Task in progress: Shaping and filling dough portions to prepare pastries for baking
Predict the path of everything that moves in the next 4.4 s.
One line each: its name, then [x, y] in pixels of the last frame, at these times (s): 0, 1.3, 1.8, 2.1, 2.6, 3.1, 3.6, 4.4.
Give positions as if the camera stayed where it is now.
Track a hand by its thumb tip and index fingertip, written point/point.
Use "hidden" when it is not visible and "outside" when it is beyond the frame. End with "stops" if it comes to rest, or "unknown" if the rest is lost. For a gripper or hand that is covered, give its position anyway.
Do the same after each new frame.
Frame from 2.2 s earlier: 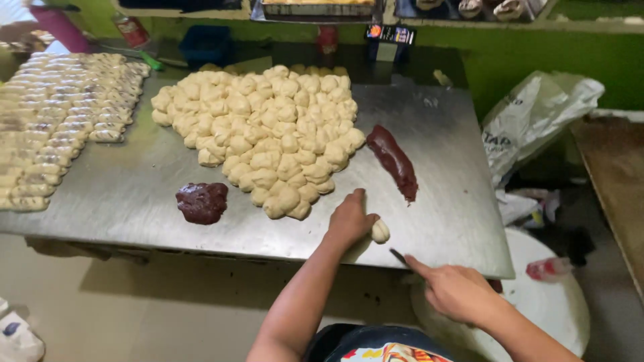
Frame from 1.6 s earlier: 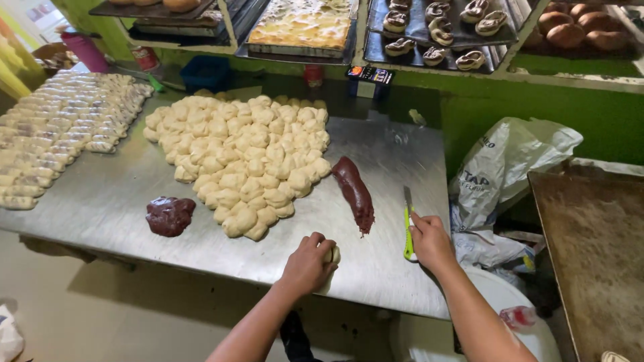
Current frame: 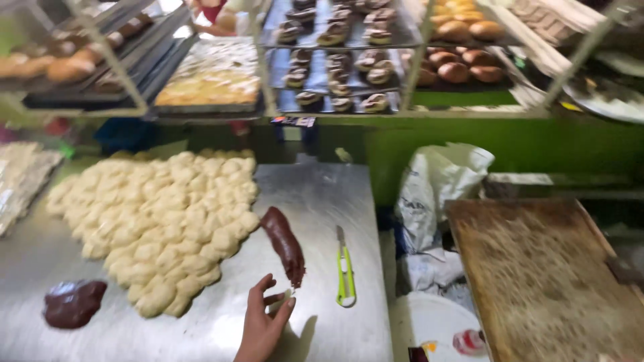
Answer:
dough piece: hidden hidden hidden hidden [173, 297] [164, 304] [228, 303] outside
left hand: [292, 302]/[272, 277] [178, 310]/[179, 305] [220, 315]/[196, 298] [191, 298]/[187, 300] [199, 325]/[194, 301] [172, 335]/[181, 324] [206, 307]/[214, 291] outside

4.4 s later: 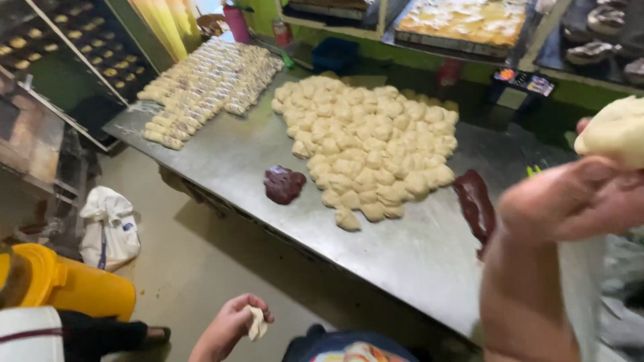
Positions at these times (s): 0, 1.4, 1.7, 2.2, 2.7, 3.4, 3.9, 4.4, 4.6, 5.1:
dough piece: [256, 322] [440, 270] [440, 272] [423, 270] [433, 272] [428, 266] [430, 261] [453, 302] [449, 288] [413, 299]
left hand: [255, 316]/[263, 312] [433, 313]/[447, 273] [428, 273]/[438, 233] [418, 267]/[416, 264] [431, 311]/[435, 269] [438, 339]/[448, 288] [435, 342]/[457, 306] [439, 307]/[438, 285] [441, 280]/[436, 257] [410, 308]/[405, 295]
right hand: [614, 171]/[615, 149] [472, 261]/[479, 264] [446, 271]/[447, 261] [434, 272]/[430, 261] [426, 305]/[441, 269] [421, 257]/[434, 249] [403, 219]/[418, 200] [455, 336]/[455, 303] [453, 286]/[462, 273] [487, 222]/[514, 189]

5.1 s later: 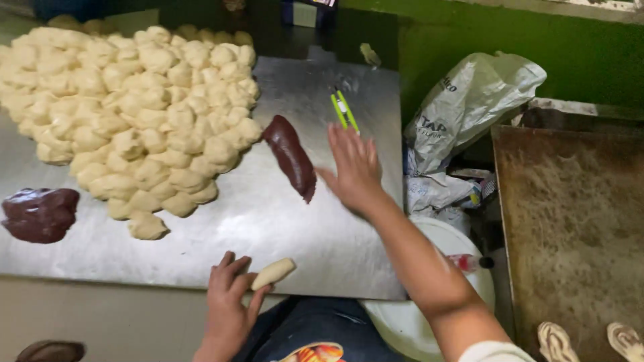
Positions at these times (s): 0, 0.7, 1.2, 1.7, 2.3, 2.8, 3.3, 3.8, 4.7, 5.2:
green utility knife: [344, 112] [371, 187] [342, 259] [341, 260] [298, 268] [349, 309] [456, 327] [465, 291] [381, 119] [381, 119]
dough piece: [273, 274] [277, 241] [289, 234] [274, 225] [286, 231] [282, 235] [538, 279] [557, 279] stops
dough piece: hidden hidden hidden hidden hidden hidden hidden hidden [262, 92] [312, 256]
left hand: [268, 288]/[258, 278] [289, 255]/[285, 244] [289, 241]/[288, 229] [283, 227]/[270, 210] [278, 218]/[284, 218] [276, 263]/[280, 238] [516, 266]/[552, 266] [401, 219]/[409, 198] [270, 96]/[267, 99] [303, 252]/[315, 248]
right hand: [317, 168]/[331, 125] [370, 208]/[381, 178] [339, 258]/[350, 250] [341, 254]/[346, 253] [309, 288]/[298, 252] [361, 333]/[359, 295] [440, 338]/[451, 305] [457, 298]/[467, 271] [312, 183]/[328, 153] [322, 179]/[325, 172]

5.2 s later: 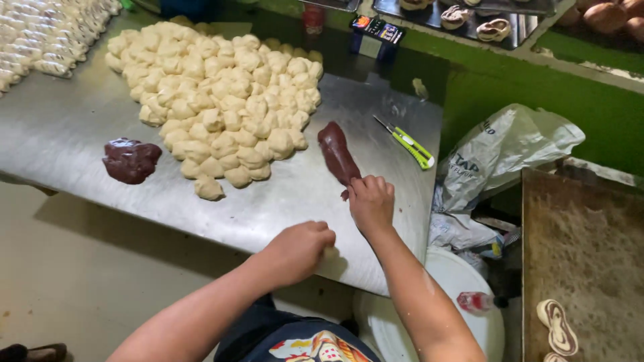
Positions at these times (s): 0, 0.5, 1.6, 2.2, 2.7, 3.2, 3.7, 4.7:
green utility knife: [412, 147] [412, 147] [412, 147] [412, 147] [412, 147] [412, 147] [412, 147] [345, 209]
dough piece: [328, 251] [322, 224] [317, 241] [313, 226] [308, 229] [304, 241] [309, 247] [311, 227]
left hand: [321, 246]/[332, 245] [332, 240]/[330, 243] [323, 279]/[321, 246] [320, 291]/[330, 258] [320, 289]/[331, 247] [286, 266]/[290, 235] [300, 255]/[300, 236] [311, 217]/[305, 207]
right hand: [349, 190]/[353, 184] [353, 220]/[359, 219] [316, 288]/[327, 246] [319, 221]/[335, 193] [279, 213]/[296, 196] [303, 245]/[309, 212] [321, 260]/[318, 244] [343, 228]/[359, 186]

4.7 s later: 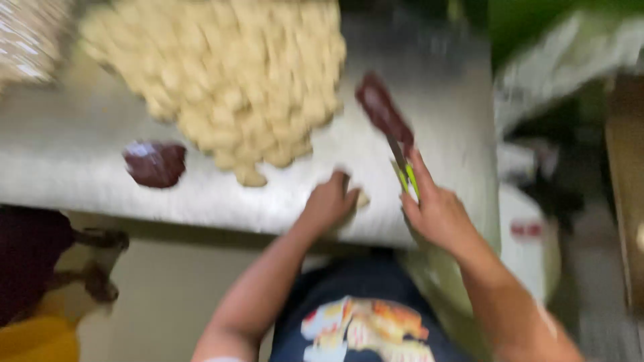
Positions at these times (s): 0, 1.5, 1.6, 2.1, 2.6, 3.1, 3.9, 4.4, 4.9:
green utility knife: [406, 176] hidden [536, 280] [446, 147] [403, 57] stops
dough piece: [359, 199] hidden outside hidden hidden hidden hidden hidden hidden
dough piece: hidden hidden hidden [312, 111] [333, 106] [384, 252] [376, 202] [359, 181] [364, 182]
left hand: [358, 190]/[347, 179] outside outside [314, 129]/[312, 121] [322, 115]/[327, 107] [374, 234]/[386, 240] [375, 186]/[382, 182] [360, 185]/[341, 147] [365, 203]/[367, 181]
right hand: [404, 197]/[413, 145] [518, 286]/[523, 277] [516, 281]/[526, 254] [450, 167]/[448, 139] [397, 147]/[407, 105] [397, 139]/[397, 117] [400, 186]/[403, 173] [363, 198]/[357, 187] [368, 203]/[365, 174]

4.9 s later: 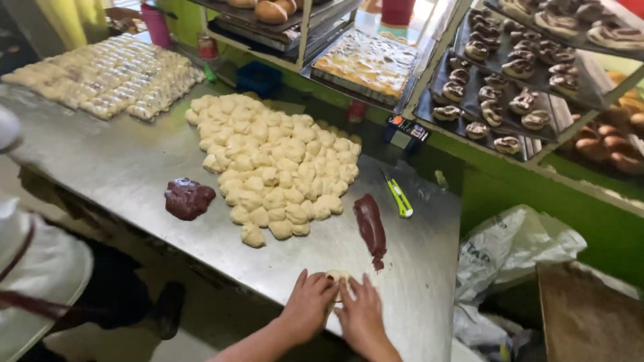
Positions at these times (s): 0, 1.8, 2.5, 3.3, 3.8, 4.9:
green utility knife: [399, 197] [399, 197] [399, 197] [395, 250] [328, 302] outside
dough piece: [337, 286] [321, 279] [322, 303] [326, 278] [326, 284] outside
left hand: [332, 305]/[340, 284] [295, 285]/[317, 269] [312, 294]/[309, 292] [326, 266]/[322, 268] [327, 268]/[328, 278] outside
right hand: [335, 309]/[341, 279] [333, 240]/[344, 223] [378, 221]/[379, 212] [387, 258]/[402, 238] [333, 342]/[333, 300] outside

